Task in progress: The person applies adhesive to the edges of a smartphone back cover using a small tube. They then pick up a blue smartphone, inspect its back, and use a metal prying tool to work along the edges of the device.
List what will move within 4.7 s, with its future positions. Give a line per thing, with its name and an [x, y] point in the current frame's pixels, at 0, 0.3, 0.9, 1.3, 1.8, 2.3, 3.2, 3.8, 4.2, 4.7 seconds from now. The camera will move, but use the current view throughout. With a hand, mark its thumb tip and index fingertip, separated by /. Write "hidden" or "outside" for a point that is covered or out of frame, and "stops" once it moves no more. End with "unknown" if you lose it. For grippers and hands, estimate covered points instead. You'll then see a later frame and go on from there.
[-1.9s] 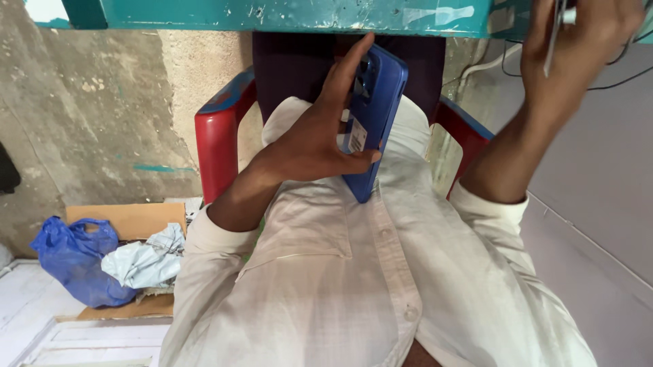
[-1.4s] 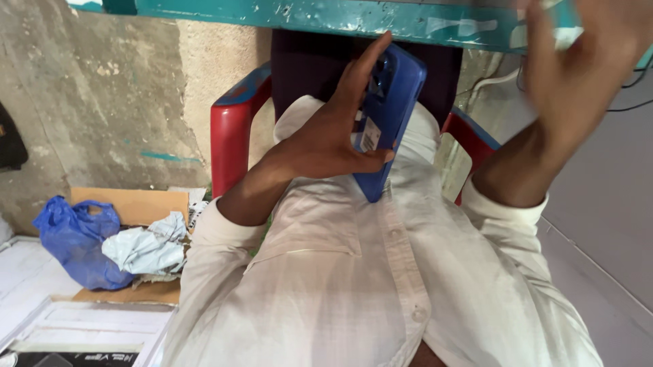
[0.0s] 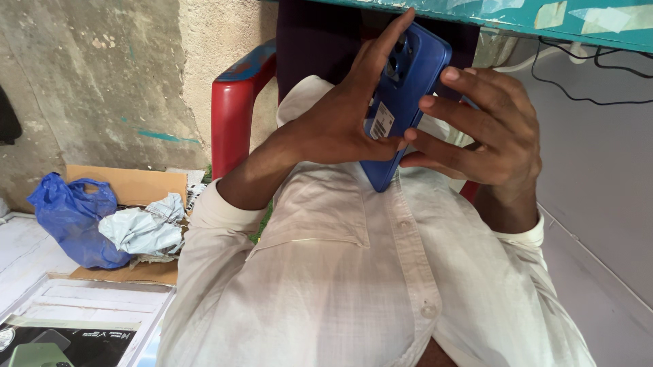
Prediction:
blue smartphone: [404, 105] [405, 105] [408, 108] [406, 108] [401, 108] [404, 79] outside outside outside outside
left hand: [398, 148]/[394, 21] [402, 147]/[398, 21] [409, 155]/[406, 24] [409, 158]/[408, 26] [399, 157]/[406, 24] [400, 103]/[416, 59] outside outside outside outside
right hand: [407, 165]/[413, 136] [413, 136]/[415, 131] [420, 126]/[417, 131] [421, 121]/[428, 112] [415, 128]/[415, 132] [421, 104]/[418, 104] [426, 26]/outside [418, 60]/[434, 26] [432, 51]/[435, 24] [438, 36]/[420, 30]

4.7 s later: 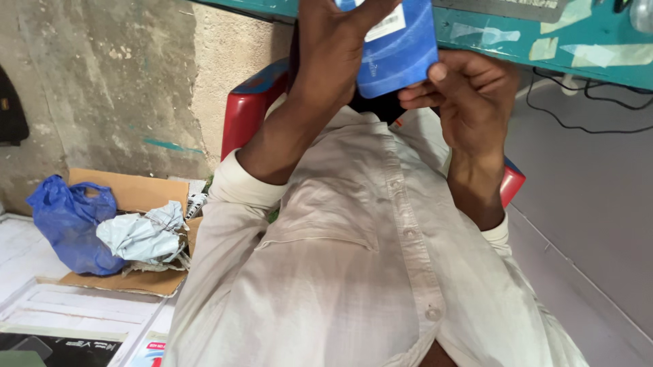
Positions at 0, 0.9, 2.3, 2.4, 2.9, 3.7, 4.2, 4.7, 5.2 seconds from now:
blue smartphone: [393, 15] outside outside outside outside [425, 20] [386, 43] [361, 2] [394, 123]
red rubber band: hidden hidden hidden hidden hidden hidden [425, 18] [406, 15] [401, 111]
left hand: outside [407, 4]/outside outside outside outside [396, 7]/outside [355, 38]/[374, 19] [329, 26]/outside [382, 119]/[388, 107]
right hand: [440, 62]/[423, 56] [479, 60]/[460, 47] unknown

